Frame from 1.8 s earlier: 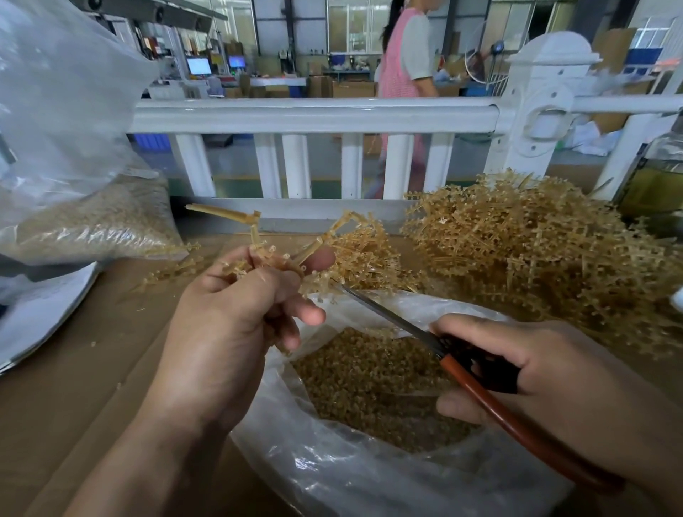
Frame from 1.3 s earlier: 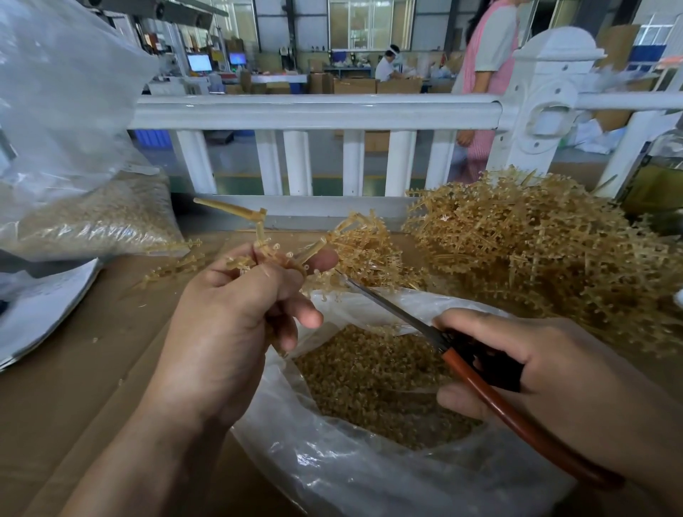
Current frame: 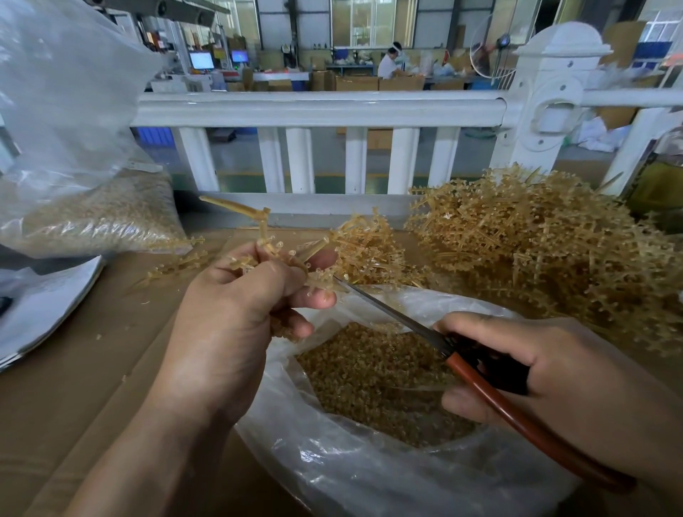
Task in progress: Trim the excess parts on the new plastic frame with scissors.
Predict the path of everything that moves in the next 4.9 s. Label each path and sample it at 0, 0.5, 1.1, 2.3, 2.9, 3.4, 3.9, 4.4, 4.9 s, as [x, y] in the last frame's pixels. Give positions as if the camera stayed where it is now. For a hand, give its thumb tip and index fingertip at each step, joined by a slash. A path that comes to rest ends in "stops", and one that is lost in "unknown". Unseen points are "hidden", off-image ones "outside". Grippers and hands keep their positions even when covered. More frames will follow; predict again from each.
amber plastic sprue frame: [292, 259] [294, 261] [295, 262] [296, 262] [295, 261] [297, 260] [308, 265] stops
left hand: [296, 276]/[302, 268] [297, 278]/[308, 274] [295, 281]/[306, 270] [300, 282]/[309, 273] [297, 280]/[301, 274] [299, 279]/[308, 271] [321, 292]/[330, 277] [321, 295]/[334, 285] [320, 294]/[333, 283]
right hand: [455, 412]/[420, 326] [458, 425]/[419, 327] [446, 413]/[424, 340] [452, 419]/[419, 338] [457, 418]/[423, 346] [449, 405]/[430, 349] [450, 417]/[427, 344] [452, 420]/[426, 344] [449, 425]/[424, 345]

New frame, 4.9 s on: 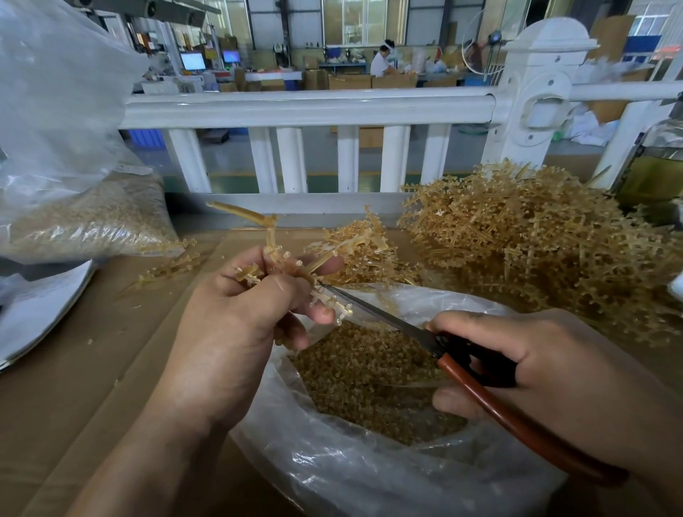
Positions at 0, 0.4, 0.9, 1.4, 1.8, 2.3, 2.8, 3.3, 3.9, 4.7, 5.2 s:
red-handled scissors: [445, 359] [445, 357] [445, 357] [448, 352] [450, 349] [452, 348] [451, 347] [450, 347] [455, 344] [449, 342] [449, 339]
amber plastic sprue frame: [298, 267] [298, 264] [307, 268] [315, 267] [317, 264] [318, 263] [317, 261] [316, 261] [324, 264] [328, 262] [326, 257]
left hand: [308, 291]/[321, 280] [303, 283]/[312, 279] [315, 294]/[325, 286] [322, 286]/[324, 279] [322, 280]/[328, 278] [331, 275]/[333, 275] [327, 276]/[334, 276] [328, 275]/[333, 270] [327, 273]/[332, 277] [331, 273]/[331, 272] [330, 267]/[331, 272]
right hand: [435, 418]/[412, 339] [435, 403]/[417, 340] [437, 409]/[415, 338] [433, 401]/[427, 341] [438, 395]/[428, 332] [439, 394]/[426, 330] [440, 386]/[433, 320] [440, 390]/[434, 335] [447, 395]/[424, 333] [436, 384]/[429, 329] [430, 376]/[423, 321]

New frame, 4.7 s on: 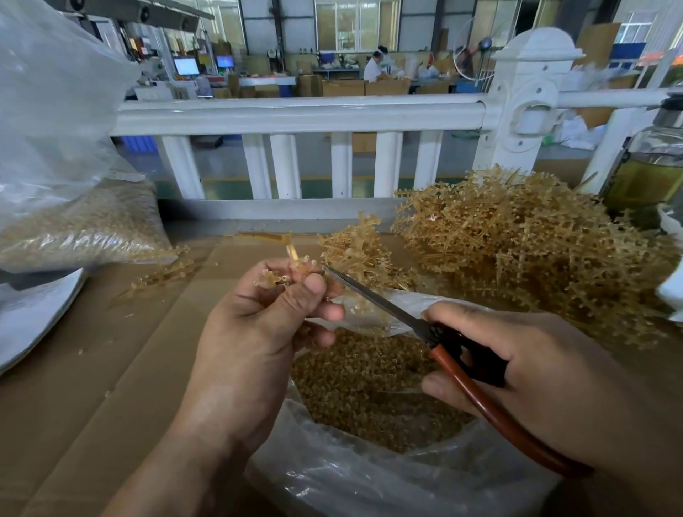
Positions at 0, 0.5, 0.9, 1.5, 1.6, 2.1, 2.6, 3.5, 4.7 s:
amber plastic sprue frame: [318, 272] [316, 267] [308, 266] [313, 263] [312, 262] [308, 259] [310, 263] [316, 265] [320, 270]
left hand: [321, 283]/[322, 282] [320, 277]/[321, 281] [310, 274]/[318, 280] [310, 270]/[323, 272] [311, 267]/[324, 271] [311, 270]/[313, 266] [310, 271]/[320, 277] [315, 272]/[325, 278] [317, 279]/[322, 280]
right hand: [425, 394]/[419, 338] [419, 386]/[413, 330] [415, 382]/[409, 319] [428, 393]/[411, 326] [428, 388]/[411, 319] [413, 382]/[406, 315] [418, 386]/[408, 322] [426, 382]/[417, 322] [416, 393]/[412, 325]

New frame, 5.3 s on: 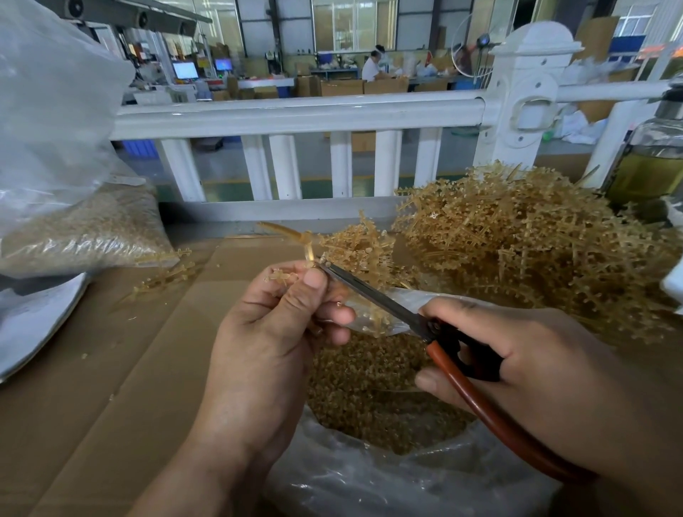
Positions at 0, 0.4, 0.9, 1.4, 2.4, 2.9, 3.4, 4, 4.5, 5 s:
red-handled scissors: [435, 346] [434, 347] [431, 348] [432, 345] [500, 305] [535, 285] [516, 285] [431, 343] [433, 349] [432, 350]
amber plastic sprue frame: [321, 271] [321, 272] [319, 271] [322, 271] [383, 316] [424, 298] [406, 290] [285, 246] [296, 248] [305, 250]
left hand: [325, 276]/[329, 284] [329, 273]/[328, 283] [324, 277]/[329, 281] [329, 276]/[336, 282] [371, 286]/[410, 313] [407, 337]/[411, 332] [394, 309]/[386, 315] [278, 250]/[280, 261] [300, 252]/[295, 269] [306, 261]/[309, 272]

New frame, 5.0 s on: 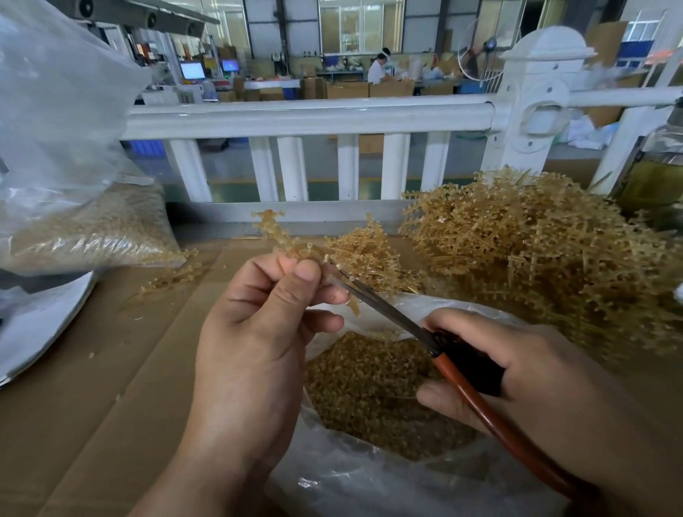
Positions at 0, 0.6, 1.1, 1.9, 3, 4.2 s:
right hand: [421, 405]/[415, 337] [422, 407]/[420, 343] [417, 404]/[416, 343] [427, 392]/[428, 343] [427, 391]/[435, 345] [425, 386]/[432, 346]

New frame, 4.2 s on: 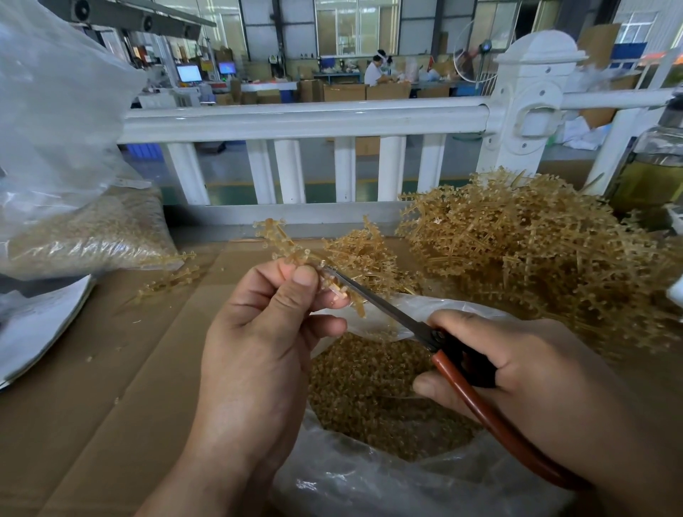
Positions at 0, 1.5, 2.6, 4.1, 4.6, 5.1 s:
red-handled scissors: [440, 356] [440, 358] [438, 358] [455, 349] [503, 293] [538, 278]
amber plastic sprue frame: [314, 262] [327, 269] [329, 270] [333, 268] [422, 289] [433, 299]
left hand: [316, 269]/[316, 286] [323, 278]/[328, 293] [330, 281]/[328, 291] [328, 284]/[329, 292] [437, 341]/[409, 307] [408, 327]/[408, 332]
right hand: [419, 387]/[427, 347] [419, 393]/[420, 340] [415, 399]/[414, 333] [431, 385]/[423, 328] [449, 293]/[439, 279] [470, 307]/[491, 265]

